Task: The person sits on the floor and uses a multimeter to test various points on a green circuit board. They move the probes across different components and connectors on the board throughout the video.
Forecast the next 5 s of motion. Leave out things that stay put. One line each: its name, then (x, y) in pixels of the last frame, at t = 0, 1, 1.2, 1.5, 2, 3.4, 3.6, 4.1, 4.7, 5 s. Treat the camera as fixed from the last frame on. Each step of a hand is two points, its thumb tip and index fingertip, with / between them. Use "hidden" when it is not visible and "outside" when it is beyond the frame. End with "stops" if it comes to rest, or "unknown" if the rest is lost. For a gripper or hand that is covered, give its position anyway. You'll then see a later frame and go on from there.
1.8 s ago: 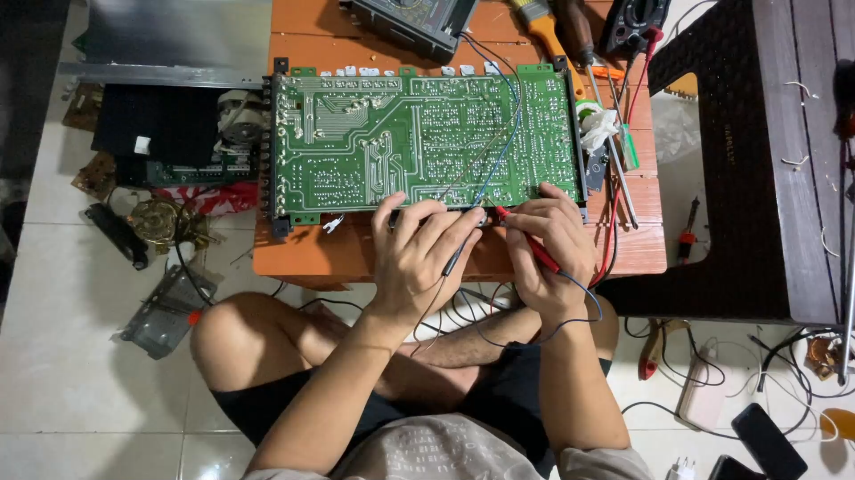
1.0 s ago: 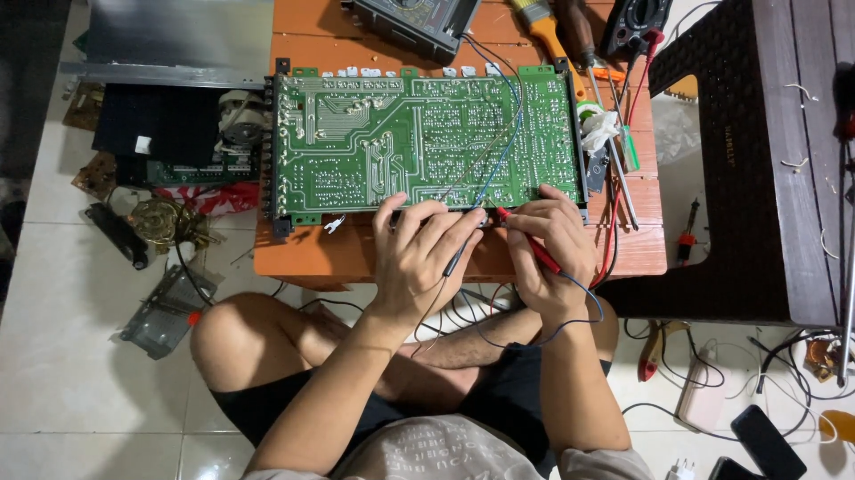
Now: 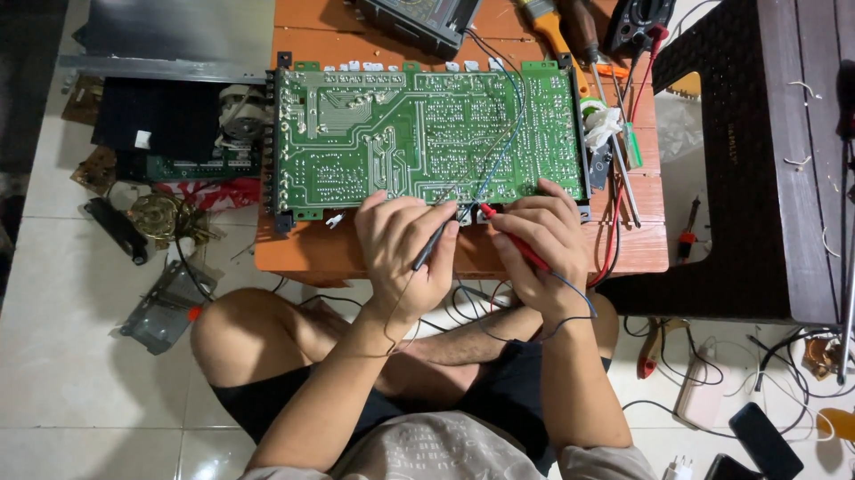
black multimeter probe: (433, 243) (441, 242) (441, 242) (448, 237) (456, 227) (460, 209) stops
left hand: (456, 223)/(456, 205) (464, 221)/(461, 206) (465, 222)/(463, 207) (474, 219)/(474, 200) (483, 216)/(482, 199) (487, 206)/(486, 196) stops
right hand: (493, 229)/(492, 220) (489, 230)/(486, 221) (490, 230)/(487, 221) (514, 222)/(508, 217) stops

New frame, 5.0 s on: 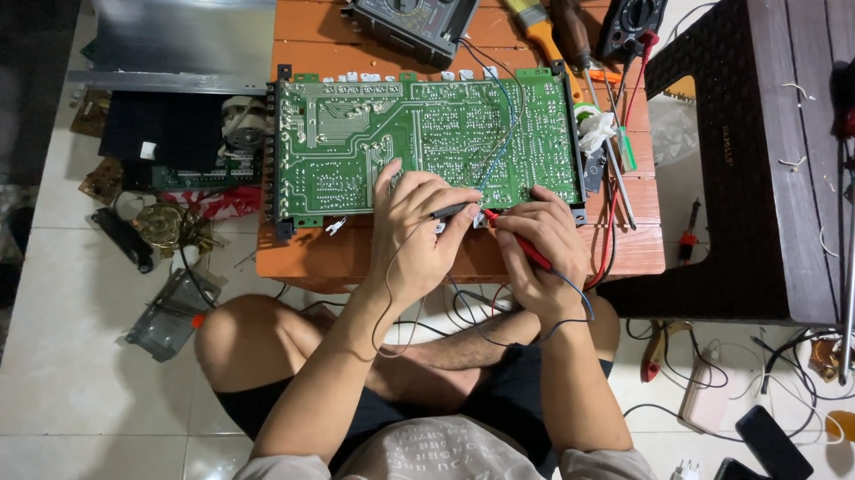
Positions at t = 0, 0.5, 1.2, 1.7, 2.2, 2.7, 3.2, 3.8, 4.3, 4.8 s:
black multimeter probe: (452, 209) (451, 210) (451, 209) (454, 211) (454, 211) (453, 210) (452, 211) (453, 210) (452, 210) (468, 222)
red multimeter probe: (521, 241) (522, 241) (522, 242) (522, 242) (522, 243) (522, 243) (530, 240) (530, 241) (552, 247) (551, 245)
left hand: (478, 205)/(479, 197) (477, 205)/(476, 198) (477, 205)/(476, 198) (480, 207)/(481, 197) (481, 207)/(480, 197) (482, 206)/(481, 198) (482, 206)/(481, 198) (481, 207)/(480, 198) (481, 206)/(480, 196) (495, 216)/(496, 199)
right hand: (501, 226)/(496, 221) (502, 225)/(496, 221) (501, 225)/(496, 221) (501, 225)/(497, 221) (500, 225)/(495, 221) (500, 226)/(495, 221) (507, 221)/(504, 218) (506, 221)/(503, 220) (537, 224)/(534, 220) (537, 219)/(530, 222)

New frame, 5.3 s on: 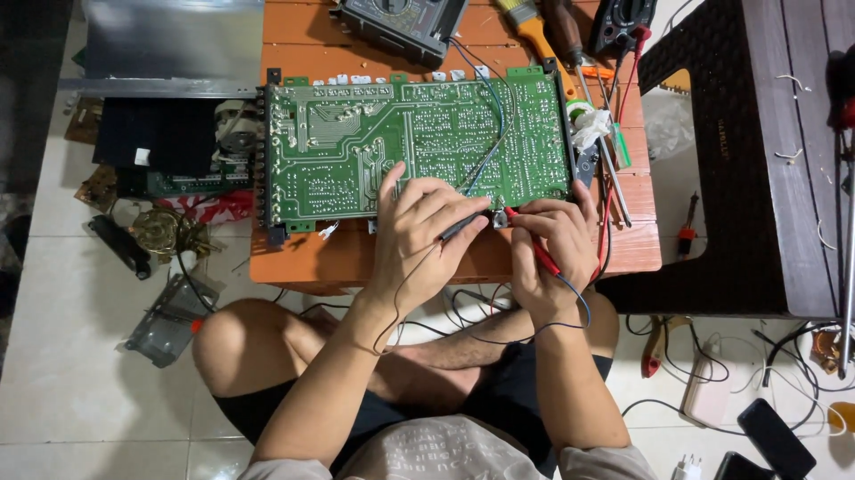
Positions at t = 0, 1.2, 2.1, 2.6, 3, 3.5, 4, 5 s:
black multimeter probe: (461, 225) (461, 226) (461, 225) (463, 231) (463, 231) (371, 89) (377, 100) (381, 103)
red multimeter probe: (536, 245) (541, 246) (542, 246) (541, 246) (541, 246) (506, 118) (461, 107) (460, 115)
left hand: (488, 217)/(489, 203) (487, 217)/(489, 202) (488, 218)/(491, 201) (491, 222)/(496, 202) (492, 222)/(496, 203) (392, 89)/(392, 62) (395, 102)/(403, 86) (394, 109)/(406, 89)
right hand: (521, 219)/(513, 223) (528, 219)/(519, 223) (530, 219)/(519, 225) (528, 219)/(518, 223) (528, 219)/(519, 222) (483, 123)/(474, 115) (446, 108)/(432, 96) (443, 110)/(434, 98)

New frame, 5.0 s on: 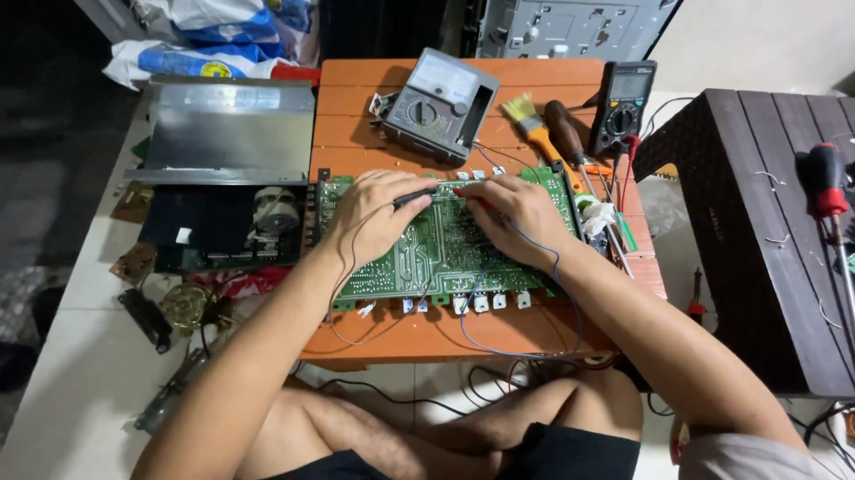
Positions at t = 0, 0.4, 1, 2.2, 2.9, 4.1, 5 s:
black multimeter probe: (414, 195) (414, 195) (414, 195) (415, 195) (417, 194) (435, 178) (433, 187)
red multimeter probe: (485, 205) (485, 205) (485, 203) (488, 204) (488, 202) (511, 193) (511, 194)
left hand: (426, 200)/(436, 183) (427, 199)/(436, 187) (428, 200)/(436, 184) (429, 197)/(437, 185) (432, 197)/(439, 186) (446, 181)/(458, 169) (445, 192)/(457, 181)
right hand: (470, 202)/(462, 192) (471, 199)/(463, 193) (471, 198)/(462, 191) (475, 198)/(464, 192) (476, 198)/(464, 192) (493, 190)/(483, 185) (493, 194)/(485, 188)

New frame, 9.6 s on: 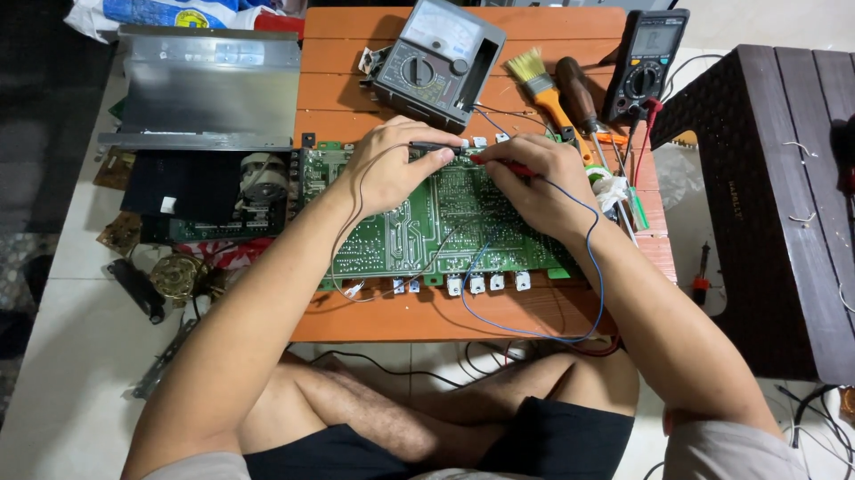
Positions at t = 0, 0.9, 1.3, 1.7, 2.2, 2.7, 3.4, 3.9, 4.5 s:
black multimeter probe: (433, 145) (433, 145) (439, 144) (447, 155) stops
red multimeter probe: (510, 165) (506, 166) (537, 156) stops
left hand: (447, 152)/(457, 145) (445, 152)/(457, 145) (451, 151)/(465, 139) (455, 163)/(474, 147) (457, 165)/(473, 151) (457, 164)/(473, 151) (458, 163)/(472, 150) (458, 164)/(472, 151) (459, 162)/(477, 145)
right hand: (491, 162)/(482, 157) (490, 162)/(481, 155) (518, 153)/(507, 144) stops

